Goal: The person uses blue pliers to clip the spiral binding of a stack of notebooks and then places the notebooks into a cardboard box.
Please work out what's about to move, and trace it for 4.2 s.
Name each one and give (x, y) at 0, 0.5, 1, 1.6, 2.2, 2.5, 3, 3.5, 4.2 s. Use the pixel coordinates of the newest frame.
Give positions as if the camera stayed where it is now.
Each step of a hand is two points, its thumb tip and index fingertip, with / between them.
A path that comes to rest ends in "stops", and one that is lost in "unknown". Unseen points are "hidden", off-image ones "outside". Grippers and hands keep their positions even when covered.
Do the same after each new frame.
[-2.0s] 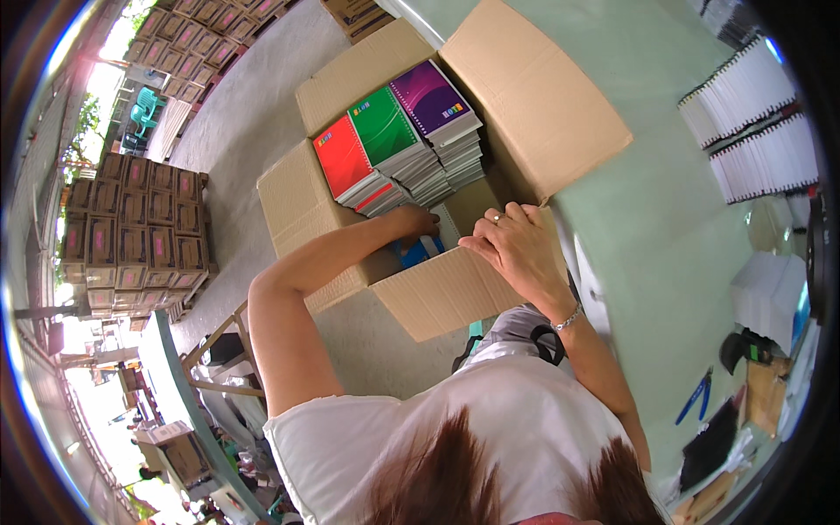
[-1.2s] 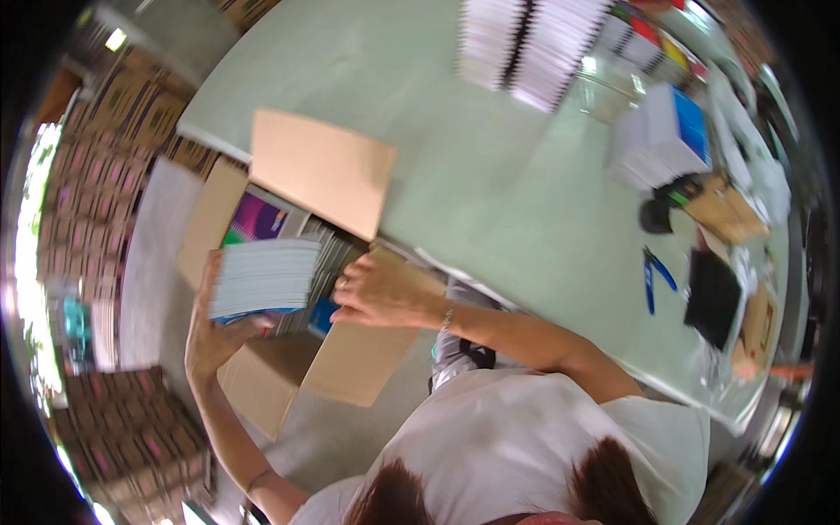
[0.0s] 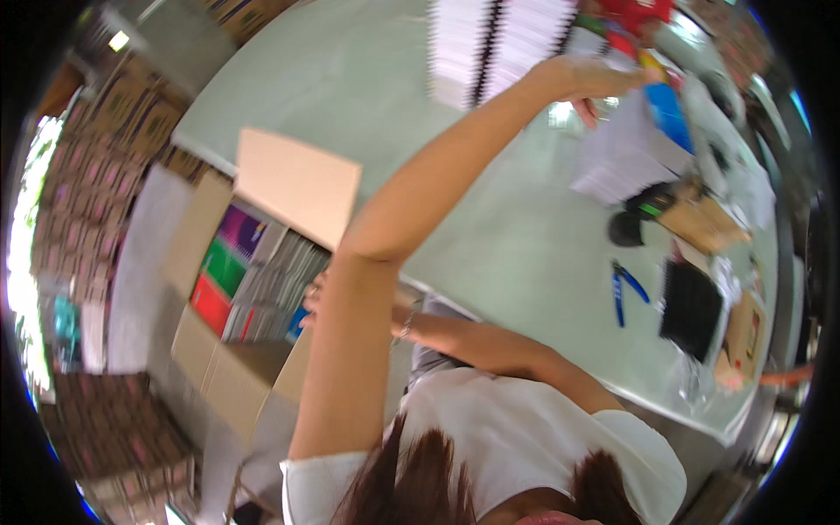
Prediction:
left hand: (665, 85)/(618, 91) (299, 326)/(303, 311) (327, 329)/(339, 316) (333, 324)/(337, 319) (340, 320)/(343, 313) (341, 319)/(345, 312) (332, 325)/(337, 316) (339, 319)/(341, 301) (320, 322)/(322, 307)

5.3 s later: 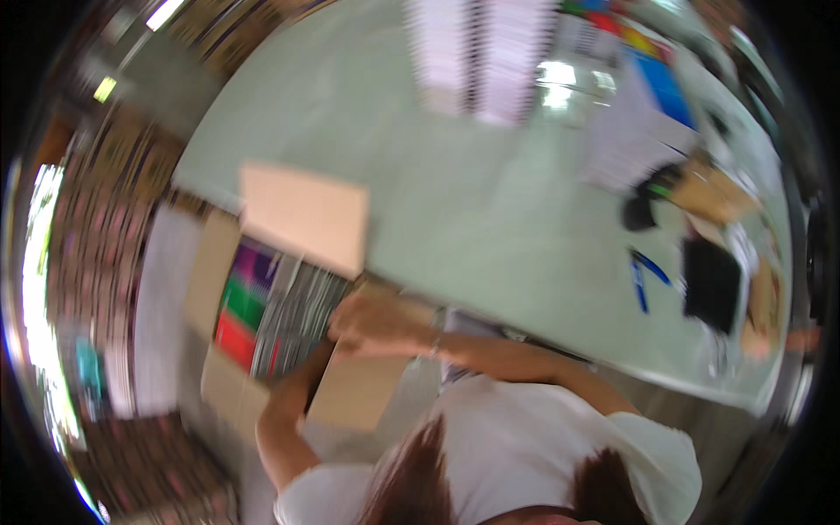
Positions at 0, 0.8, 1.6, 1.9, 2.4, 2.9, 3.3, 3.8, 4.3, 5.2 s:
stack of blue notebooks: hidden (336, 351) (287, 334) (318, 318) (627, 111) (667, 60) (667, 74) (659, 72) (651, 85) (651, 85)
left hand: (341, 356)/(343, 342) (336, 356)/(348, 334) (295, 352)/(296, 358) (320, 330)/(303, 332) (657, 84)/(587, 44) (697, 40)/(657, 36) (684, 50)/(649, 53) (676, 36)/(648, 52) (586, 171)/(565, 100) (303, 266)/(299, 251)
right hand: (337, 356)/(344, 334) (347, 357)/(342, 338) (352, 346)/(339, 334) (352, 340)/(333, 327) (352, 356)/(345, 337) (357, 343)/(349, 320) (359, 311)/(342, 313) (355, 313)/(341, 308) (360, 339)/(344, 317) (354, 348)/(336, 322)

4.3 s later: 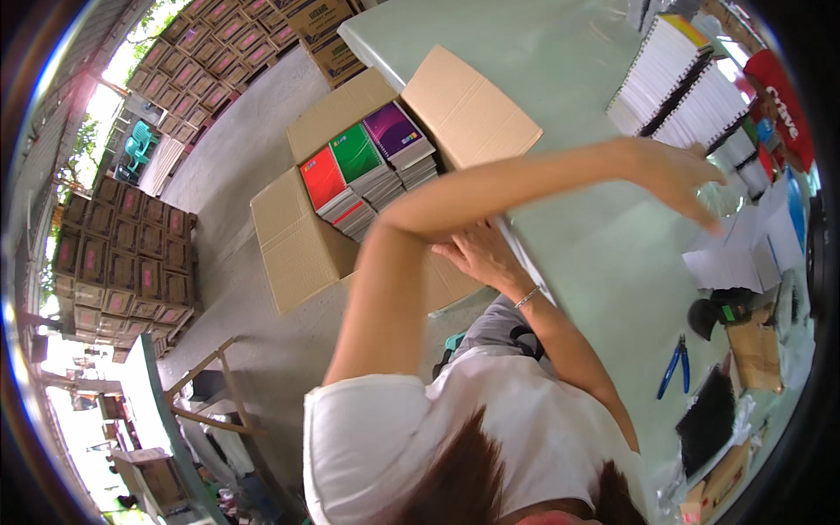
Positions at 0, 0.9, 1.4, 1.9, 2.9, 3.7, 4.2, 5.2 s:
left hand: (710, 236)/(719, 180) (423, 160)/(428, 146) (420, 162)/(425, 139) (365, 130)/(356, 115) (368, 137)/(360, 127) (363, 140)/(349, 130) (299, 184)/(311, 184) (299, 209)/(321, 195)
right hand: (438, 248)/(438, 221) (430, 251)/(431, 219) (423, 238)/(430, 215) (402, 123)/(420, 135) (417, 134)/(419, 139) (403, 143)/(408, 147) (434, 236)/(434, 207) (432, 236)/(437, 208)

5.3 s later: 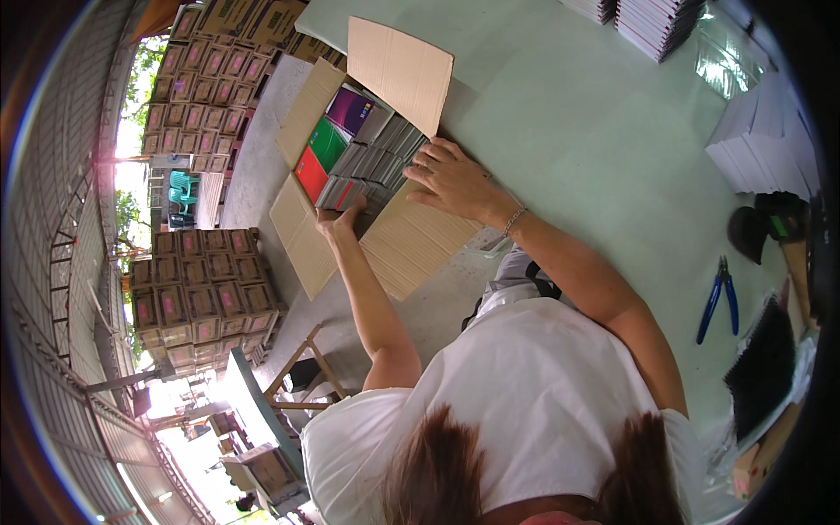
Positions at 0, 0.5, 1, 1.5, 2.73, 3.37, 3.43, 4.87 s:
left hand: (314, 203)/(328, 184) (339, 210)/(350, 205) (343, 208)/(346, 203) (337, 202)/(336, 190) (332, 192)/(340, 180) (329, 190)/(341, 180) (329, 190)/(341, 180) (330, 202)/(338, 196)

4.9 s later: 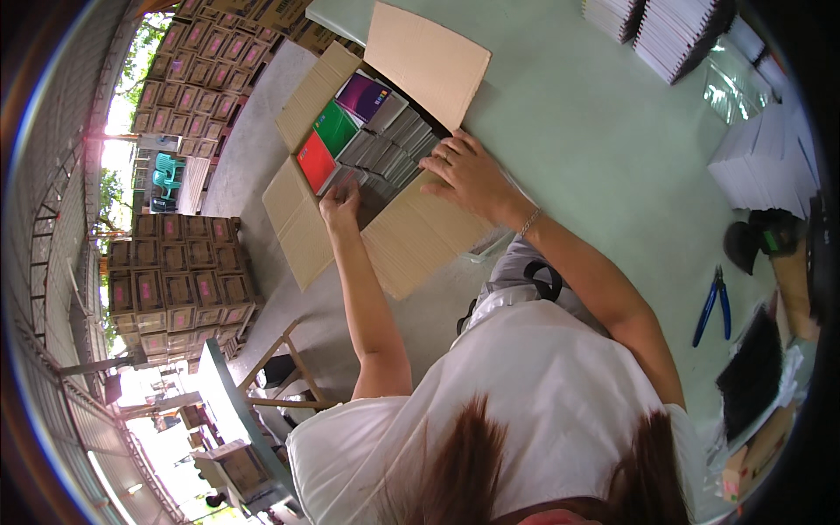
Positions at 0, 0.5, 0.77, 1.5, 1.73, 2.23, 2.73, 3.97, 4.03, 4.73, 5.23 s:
stack of purple notebooks: (367, 100) (369, 91) (365, 96) (365, 94) (354, 87) (688, 115) (710, 106) (696, 115) stops
left hand: (331, 184)/(339, 180) (333, 115)/(331, 109) (354, 112)/(346, 100) stops
right hand: (424, 187)/(427, 158) (388, 80)/(403, 92) (375, 77)/(390, 85) (370, 87)/(391, 87) (372, 80)/(387, 80) (699, 138)/(703, 144) (726, 119)/(719, 124) (390, 90)/(411, 96) (388, 91)/(409, 97) (389, 95)/(395, 98) (393, 97)/(399, 100)

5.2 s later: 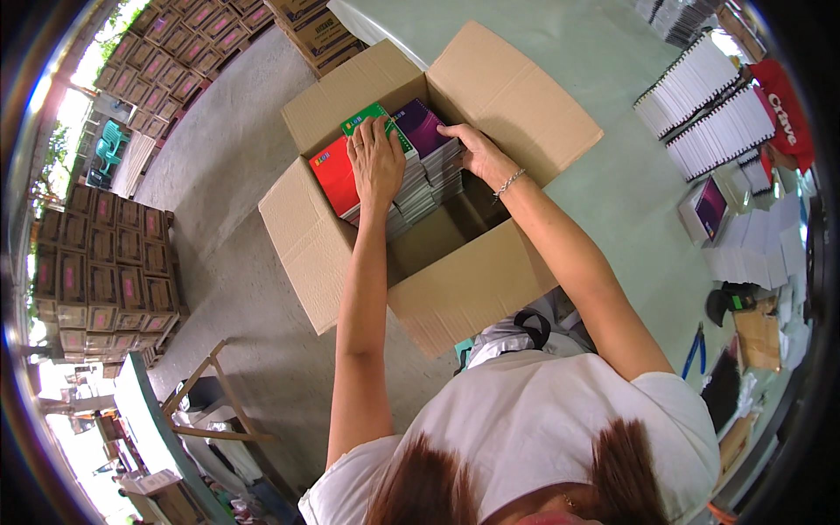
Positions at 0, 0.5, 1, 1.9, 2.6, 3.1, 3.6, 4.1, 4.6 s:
stack of purple notebooks: (424, 129) (425, 128) (423, 129) (421, 129) (434, 124) (695, 180) (733, 206) (722, 203) (722, 203)
right hand: (437, 126)/(435, 130) (435, 131)/(436, 135) (433, 140)/(442, 144) (432, 132)/(432, 141) (438, 120)/(443, 128) (714, 218)/(702, 198) (745, 215)/(735, 209) (656, 172)/(668, 150) (425, 134)/(448, 148)

